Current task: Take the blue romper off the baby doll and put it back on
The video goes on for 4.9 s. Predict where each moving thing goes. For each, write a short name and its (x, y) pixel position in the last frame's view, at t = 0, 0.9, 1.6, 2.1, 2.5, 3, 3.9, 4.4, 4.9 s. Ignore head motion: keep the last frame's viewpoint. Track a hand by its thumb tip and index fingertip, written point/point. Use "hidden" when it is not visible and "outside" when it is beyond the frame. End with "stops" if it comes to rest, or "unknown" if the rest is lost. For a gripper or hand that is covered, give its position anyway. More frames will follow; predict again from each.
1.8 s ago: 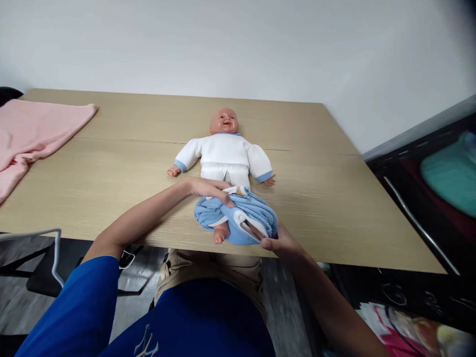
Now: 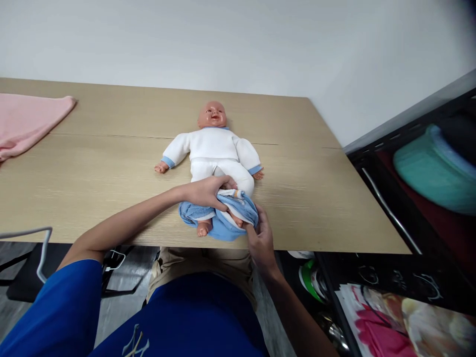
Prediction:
blue romper: (222, 215) (224, 205) (217, 193) (216, 189) (216, 180) (216, 181) (213, 177) (211, 176) (213, 172)
left hand: (227, 211)/(236, 191) (231, 217)/(228, 203) (198, 184)/(196, 179) (202, 186)/(195, 182) (201, 169)/(195, 172) (194, 168)/(194, 170) (189, 158)/(185, 161) (185, 161)/(184, 163) unknown
right hand: (243, 216)/(247, 202) (243, 216)/(240, 198) (239, 180)/(240, 177) (233, 175)/(235, 173) (232, 159)/(236, 160) (234, 165)/(234, 166) (235, 161)/(237, 167) (234, 166)/(231, 169) (238, 156)/(236, 158)

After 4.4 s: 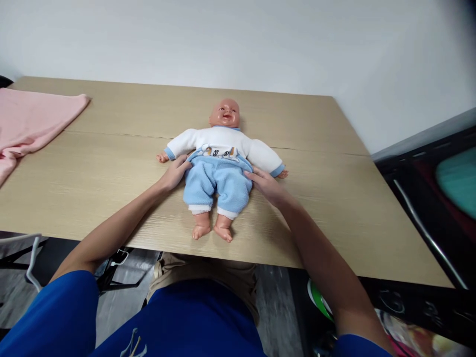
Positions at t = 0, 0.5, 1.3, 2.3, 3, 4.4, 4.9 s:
right hand: (242, 172)/(240, 173) (248, 161)/(245, 162) (242, 158)/(245, 164) (249, 151)/(250, 157) (252, 153)/(252, 162) (191, 138)/(184, 132) (190, 148)/(195, 147)

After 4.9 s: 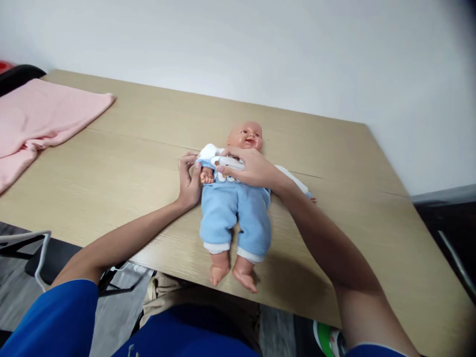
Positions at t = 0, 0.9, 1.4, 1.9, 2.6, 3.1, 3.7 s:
left hand: (197, 163)/(197, 161) (214, 150)/(208, 150) unknown
right hand: (216, 166)/(219, 163) (222, 148)/(226, 156) (228, 145)/(231, 152) (230, 146)/(232, 151) (233, 156)/(236, 156) (238, 159)/(247, 162) (273, 177)/(275, 168)

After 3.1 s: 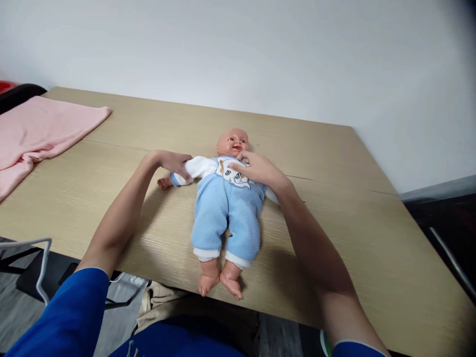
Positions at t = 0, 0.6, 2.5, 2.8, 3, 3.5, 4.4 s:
left hand: (190, 173)/(191, 162) (206, 162)/(203, 153) (257, 169)/(254, 167) (255, 166)/(255, 162) (252, 162)/(254, 156) (244, 164)/(252, 161) (255, 166)/(258, 166)
right hand: (228, 165)/(237, 167) (262, 180)/(264, 172) (264, 175)/(258, 178) unknown

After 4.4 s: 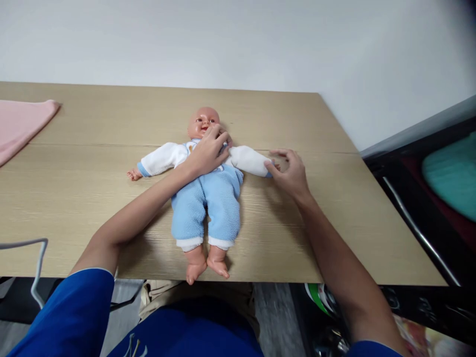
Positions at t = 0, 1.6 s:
left hand: (227, 148)/(231, 147) (237, 164)/(243, 146)
right hand: (261, 162)/(267, 155) (241, 176)/(260, 145)

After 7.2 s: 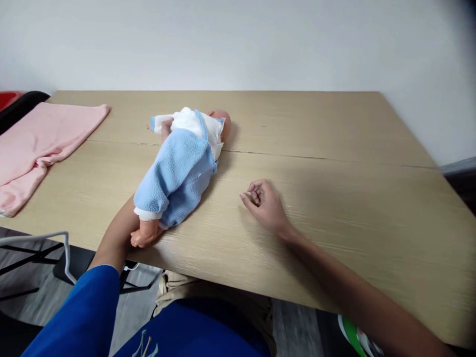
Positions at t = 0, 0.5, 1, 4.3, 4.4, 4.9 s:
baby doll in white top: hidden hidden hidden (211, 335) (212, 327) (219, 342)
blue romper: hidden hidden hidden (229, 322) (233, 316) (238, 333)
right hand: (240, 195)/(249, 191) (242, 196)/(246, 189) (242, 194)/(245, 189) outside/(196, 348) outside/(202, 345) outside

